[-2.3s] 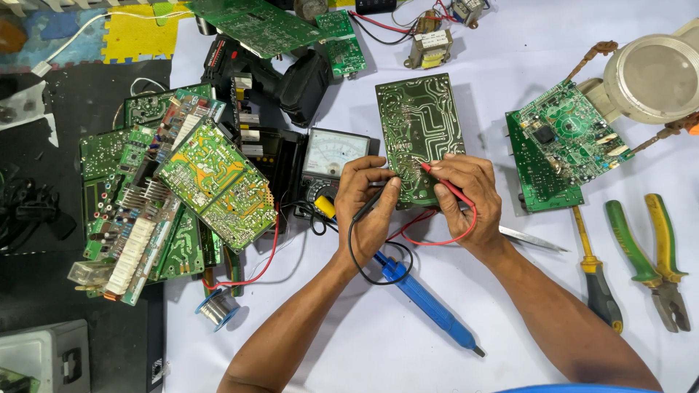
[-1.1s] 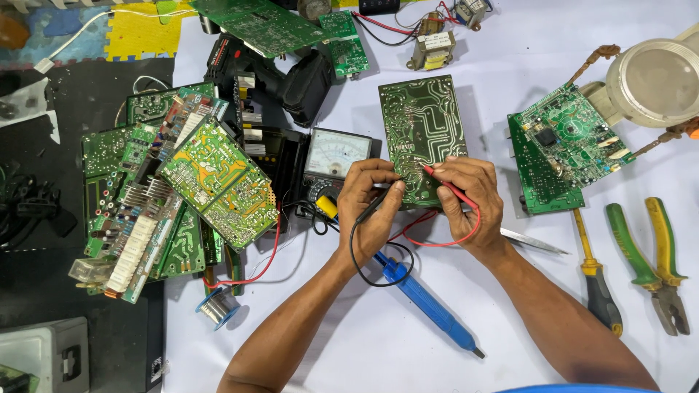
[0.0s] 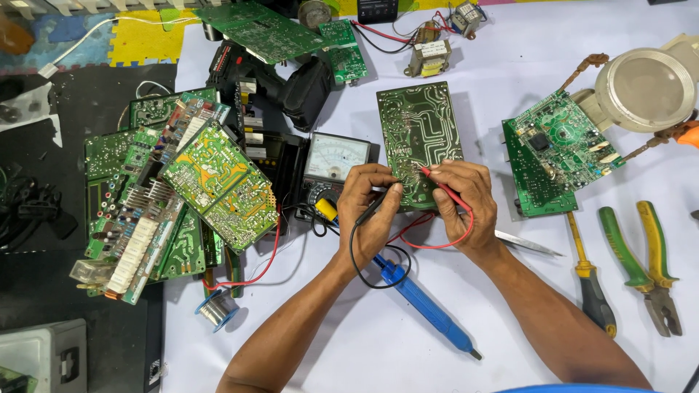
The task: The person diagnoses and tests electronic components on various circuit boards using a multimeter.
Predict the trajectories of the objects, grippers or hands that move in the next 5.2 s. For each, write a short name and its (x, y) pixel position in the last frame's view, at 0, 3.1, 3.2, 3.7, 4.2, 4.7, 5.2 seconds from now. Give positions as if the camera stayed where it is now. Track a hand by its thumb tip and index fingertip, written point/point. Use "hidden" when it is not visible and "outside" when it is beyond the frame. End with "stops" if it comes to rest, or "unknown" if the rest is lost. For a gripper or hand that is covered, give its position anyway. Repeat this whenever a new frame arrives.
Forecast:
red multimeter probe: (447, 190) (422, 186) (422, 186) (422, 186) (422, 186) (470, 172) (441, 164)
black multimeter probe: (371, 207) (376, 225) (376, 225) (376, 225) (380, 222) (386, 218) (361, 168)
left hand: (396, 183)/(394, 179) (175, 370)/(181, 349) (157, 383)/(163, 357) unknown

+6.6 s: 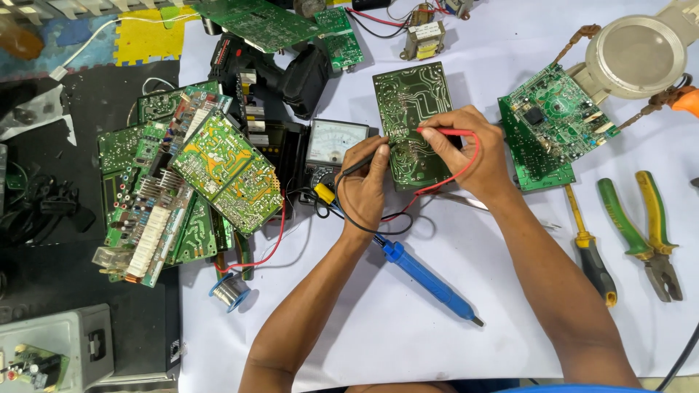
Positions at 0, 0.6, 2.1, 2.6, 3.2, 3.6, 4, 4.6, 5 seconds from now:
red multimeter probe: (446, 131) (440, 141) (451, 160) (435, 151) (427, 152) (431, 146) (428, 148) stops
left hand: (384, 148)/(383, 136) (388, 145)/(387, 132) (385, 151)/(391, 153) (375, 148)/(379, 137) (381, 149)/(382, 138) (382, 150)/(382, 137) (381, 151)/(383, 139) (377, 154)/(381, 145) (378, 154)/(381, 146)
right hand: (422, 133)/(426, 131) (418, 137)/(419, 132) (428, 148)/(428, 153) (414, 145)/(418, 139) (412, 148)/(411, 138) (416, 145)/(411, 136) (414, 146)/(408, 136) (414, 149)/(408, 141) (415, 150)/(409, 142)

